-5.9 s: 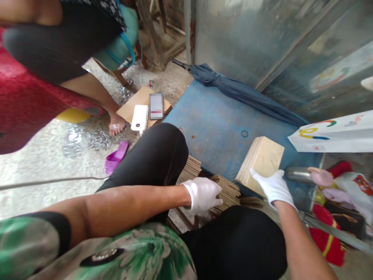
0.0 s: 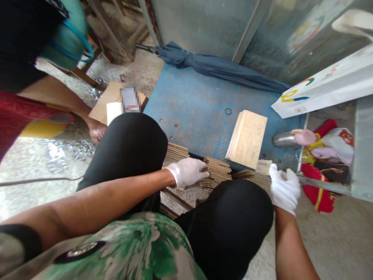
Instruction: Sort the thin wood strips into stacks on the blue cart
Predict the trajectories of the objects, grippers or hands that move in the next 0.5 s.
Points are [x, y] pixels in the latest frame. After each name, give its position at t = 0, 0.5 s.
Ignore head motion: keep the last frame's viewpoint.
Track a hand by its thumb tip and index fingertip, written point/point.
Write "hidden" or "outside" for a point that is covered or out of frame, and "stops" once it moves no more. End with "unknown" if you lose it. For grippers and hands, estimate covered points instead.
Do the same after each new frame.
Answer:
right hand: [270, 166]/[283, 169] [239, 139]/[273, 133]

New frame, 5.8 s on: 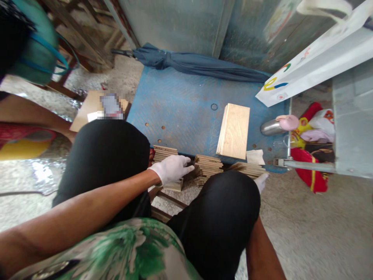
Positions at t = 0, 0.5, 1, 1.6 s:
left hand: [193, 167]/[188, 168] [197, 171]/[190, 172] [203, 177]/[197, 175] [205, 182]/[197, 181]
right hand: [240, 172]/[266, 175] [254, 165]/[269, 168] [226, 134]/[255, 127] [222, 130]/[255, 124]

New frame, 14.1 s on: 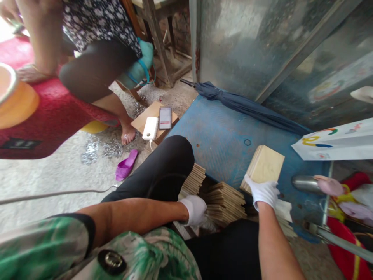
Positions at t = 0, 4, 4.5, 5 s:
left hand: [206, 222]/[200, 214] [203, 197]/[197, 193] [200, 195]/[197, 190] [201, 197]/[196, 194]
right hand: [245, 175]/[279, 184] [272, 237]/[309, 259] [257, 224]/[285, 237] [262, 221]/[292, 237]

